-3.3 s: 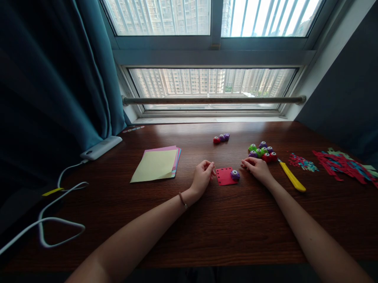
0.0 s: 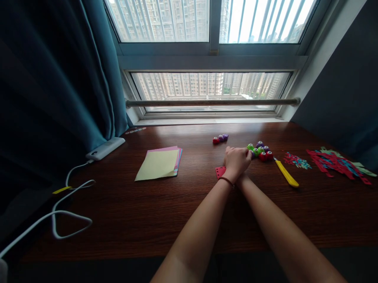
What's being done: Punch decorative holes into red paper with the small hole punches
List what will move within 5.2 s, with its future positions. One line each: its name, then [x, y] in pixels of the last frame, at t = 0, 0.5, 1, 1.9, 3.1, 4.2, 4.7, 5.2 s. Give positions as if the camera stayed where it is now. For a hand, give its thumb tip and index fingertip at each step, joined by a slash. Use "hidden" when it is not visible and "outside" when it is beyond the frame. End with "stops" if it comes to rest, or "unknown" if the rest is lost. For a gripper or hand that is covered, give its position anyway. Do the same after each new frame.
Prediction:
small red paper square: [221, 171] [221, 171] [221, 171] [233, 167] [237, 159] [238, 163] [246, 161] [246, 157]
purple hole punch: hidden hidden hidden [236, 168] [255, 157] stops
left hand: [253, 151]/[247, 158] [252, 150]/[247, 156] [229, 147]/[231, 152] [226, 166]/[222, 164] [227, 158]/[224, 160] [232, 164]/[229, 165] [235, 164]/[235, 165] [232, 170]/[231, 170]

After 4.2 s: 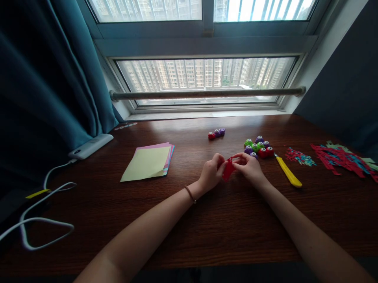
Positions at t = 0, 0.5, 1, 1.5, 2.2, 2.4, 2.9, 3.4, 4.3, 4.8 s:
small red paper square: [228, 169] [235, 173] [236, 166] [232, 165] [224, 164] [223, 165] [221, 163] [220, 158] [225, 148] [226, 149]
left hand: [227, 163]/[224, 164] [230, 164]/[230, 164] [226, 171]/[225, 170] [227, 171]/[226, 169] [230, 166]/[231, 166] [230, 166]/[231, 167] [229, 164]/[230, 164] [223, 155]/[225, 152] [228, 159]/[230, 160] [231, 163]/[232, 162]
right hand: [232, 164]/[233, 158] [235, 168]/[232, 160] [236, 173]/[231, 162] [237, 172]/[233, 158] [234, 167]/[233, 156] [234, 167]/[233, 155] [235, 164]/[233, 150] [236, 161]/[237, 149] [232, 162]/[234, 155] [232, 162]/[237, 152]

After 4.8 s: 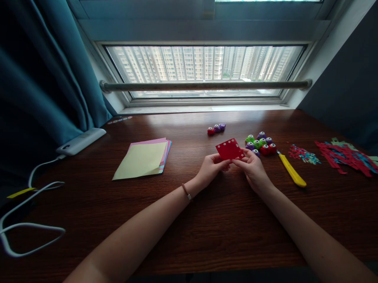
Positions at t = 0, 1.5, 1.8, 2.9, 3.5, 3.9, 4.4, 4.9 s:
small red paper square: [230, 150] [223, 147] [223, 147] [228, 164] [223, 165] [219, 167] [221, 173] [222, 173]
red hole punch: [211, 131] [211, 131] [211, 131] [211, 131] [211, 131] [208, 132] [221, 148] [233, 159]
left hand: [232, 161]/[233, 160] [223, 154]/[227, 156] [224, 154]/[228, 156] [225, 167]/[225, 168] [221, 180]/[223, 167] [220, 180]/[221, 175] [217, 177]/[220, 164] [219, 176]/[221, 168]
right hand: [232, 160]/[238, 149] [239, 157]/[238, 150] [292, 142]/[290, 138] [252, 150]/[249, 151] [242, 150]/[237, 149] [211, 135]/[204, 128] [223, 152]/[222, 143] [235, 166]/[231, 157]

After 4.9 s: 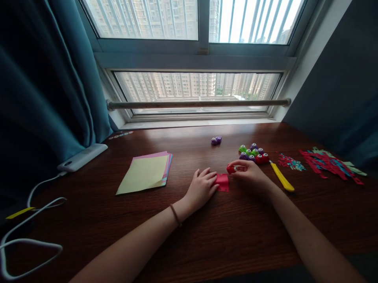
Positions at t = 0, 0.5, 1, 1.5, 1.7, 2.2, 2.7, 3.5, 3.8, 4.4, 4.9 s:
small red paper square: [221, 182] [223, 179] [224, 179] [224, 181] [225, 179] [232, 172] [226, 173] [220, 175] stops
red hole punch: [231, 169] [232, 168] [232, 169] [232, 173] [233, 171] [237, 171] [232, 175] [227, 176] [226, 177] stops
left hand: [219, 185]/[220, 178] [218, 183]/[221, 177] [218, 183]/[221, 177] [216, 183]/[221, 177] [214, 182]/[222, 173] [226, 197]/[232, 179] [225, 195]/[227, 173] [213, 182]/[219, 173] [213, 183]/[219, 175] [219, 184]/[224, 176] [218, 184]/[225, 176]
right hand: [232, 175]/[228, 167] [232, 172]/[230, 165] [233, 173]/[228, 166] [235, 177]/[230, 171] [235, 177]/[229, 169] [235, 178]/[231, 172] [230, 181]/[226, 176] stops

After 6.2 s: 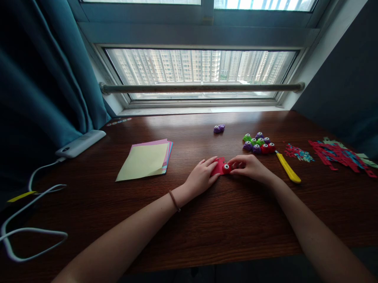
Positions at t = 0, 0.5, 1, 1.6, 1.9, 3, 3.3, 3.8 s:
red hole punch: [226, 168] [228, 170] hidden hidden hidden [228, 165] [236, 158] [247, 151]
left hand: [219, 175]/[221, 164] [230, 188]/[232, 162] [228, 182]/[228, 166] [228, 184]/[227, 168] [228, 185]/[227, 166] [214, 171]/[220, 161] [214, 171]/[220, 162] [216, 174]/[219, 163]
right hand: [231, 172]/[228, 166] [237, 156]/[233, 154] [226, 145]/[227, 143] [228, 148]/[228, 147] [226, 147]/[225, 147] [231, 168]/[228, 154] [239, 161]/[237, 147] [246, 153]/[250, 148]

